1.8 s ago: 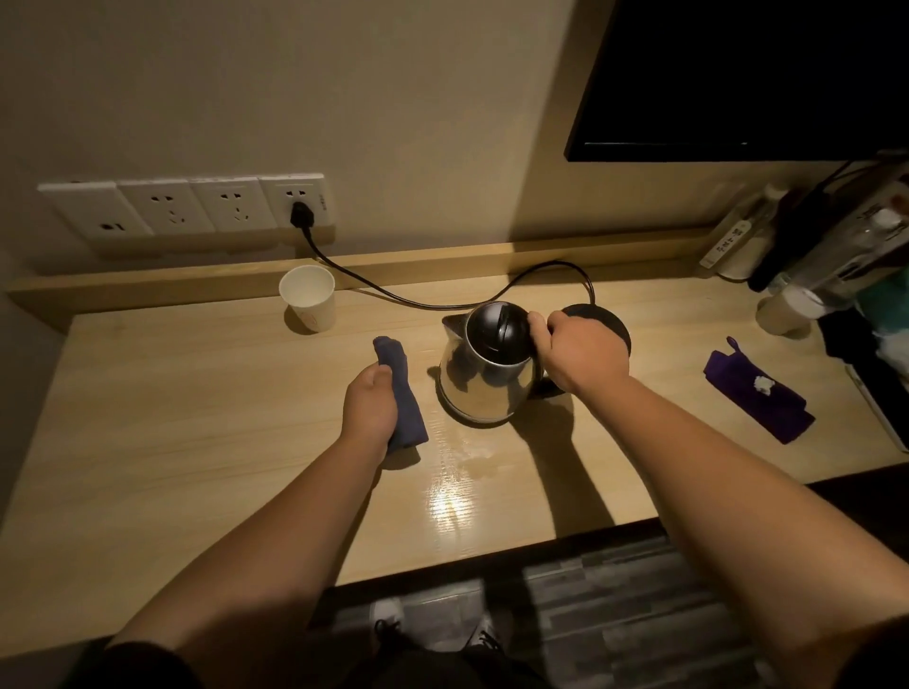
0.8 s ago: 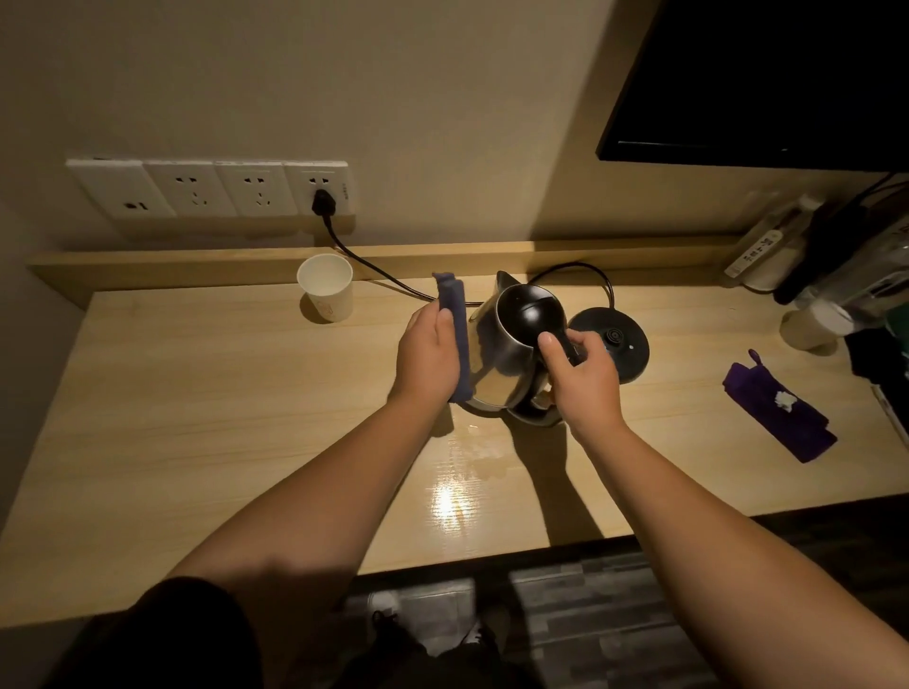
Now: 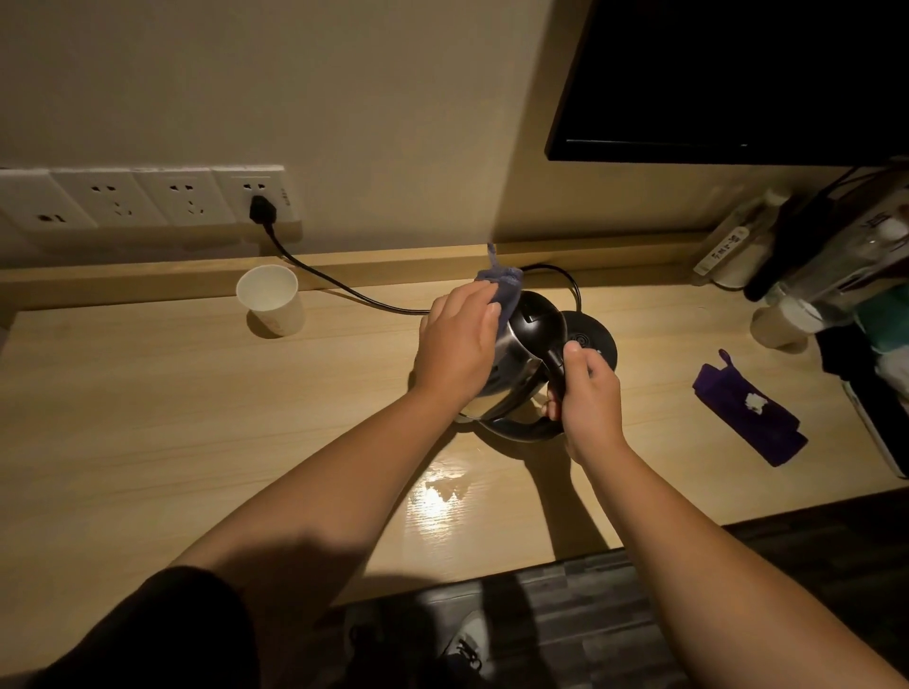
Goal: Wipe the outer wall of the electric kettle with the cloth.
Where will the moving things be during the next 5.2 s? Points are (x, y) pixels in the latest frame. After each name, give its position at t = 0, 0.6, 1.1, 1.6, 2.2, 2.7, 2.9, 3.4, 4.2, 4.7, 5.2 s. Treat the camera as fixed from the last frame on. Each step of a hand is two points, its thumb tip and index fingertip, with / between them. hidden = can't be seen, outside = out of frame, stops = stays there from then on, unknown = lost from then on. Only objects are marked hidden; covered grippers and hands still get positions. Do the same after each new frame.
stainless steel electric kettle: (517, 358) (508, 356) (506, 351) (506, 352) (504, 345) (503, 342) (496, 337) (488, 335) (491, 340) (487, 339) (504, 341)
blue-gray cloth: (497, 296) (455, 323) (454, 312) (500, 311) (463, 318) (496, 328) (492, 342) (438, 384) (489, 320) (471, 390) (442, 398)
left hand: (485, 301)/(489, 279) (440, 309)/(448, 334) (437, 312)/(452, 325) (497, 335)/(485, 302) (454, 332)/(449, 304) (486, 379)/(515, 331) (475, 393)/(508, 346) (417, 436)/(442, 384) (481, 378)/(500, 326) (446, 438)/(482, 404) (417, 381)/(426, 353)
right hand: (572, 344)/(553, 362) (578, 347)/(559, 365) (573, 335)/(553, 360) (570, 332)/(546, 351) (573, 324)/(548, 348) (572, 323)/(545, 341) (568, 320)/(541, 340) (567, 312)/(545, 336) (557, 315)/(538, 334) (554, 308)/(541, 336) (571, 314)/(553, 340)

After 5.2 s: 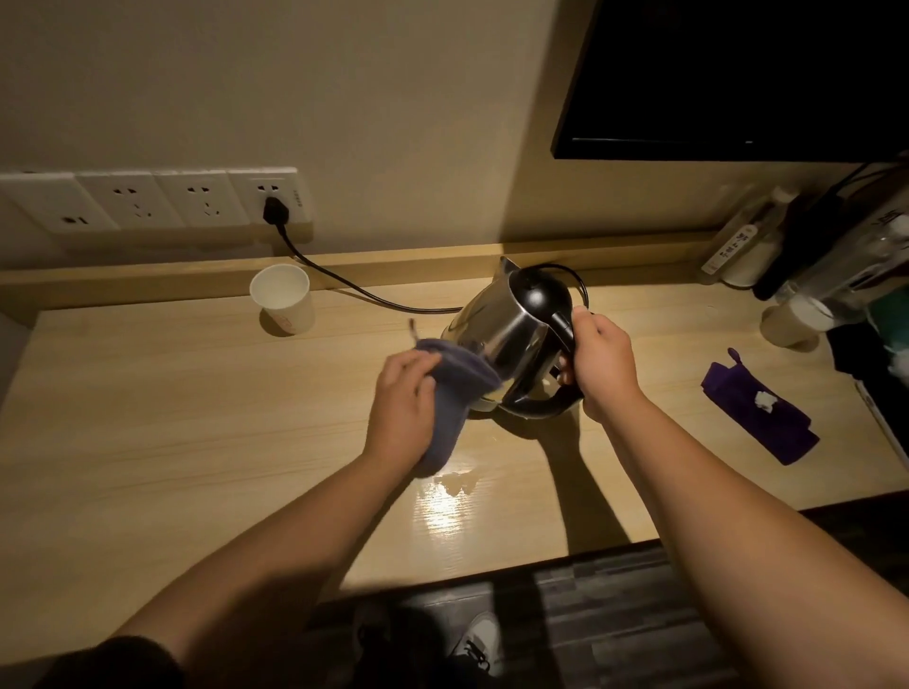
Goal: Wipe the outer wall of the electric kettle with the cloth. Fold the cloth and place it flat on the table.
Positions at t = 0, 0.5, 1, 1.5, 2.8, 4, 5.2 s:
stainless steel electric kettle: (511, 337) (504, 341) (500, 341) (489, 338) (517, 369) stops
blue-gray cloth: (450, 393) (449, 337) (438, 368) (449, 389) (409, 491) (249, 541) (353, 454)
left hand: (425, 376)/(434, 349) (443, 307)/(457, 311) (422, 347)/(429, 344) (456, 402)/(453, 388) (418, 441)/(436, 439) (222, 537)/(236, 540) (300, 488)/(304, 471)
right hand: (577, 310)/(559, 336) (575, 314)/(558, 339) (565, 313)/(551, 345) (555, 311)/(538, 339) (562, 320)/(542, 323) (281, 517)/(282, 501) (409, 467)/(396, 447)

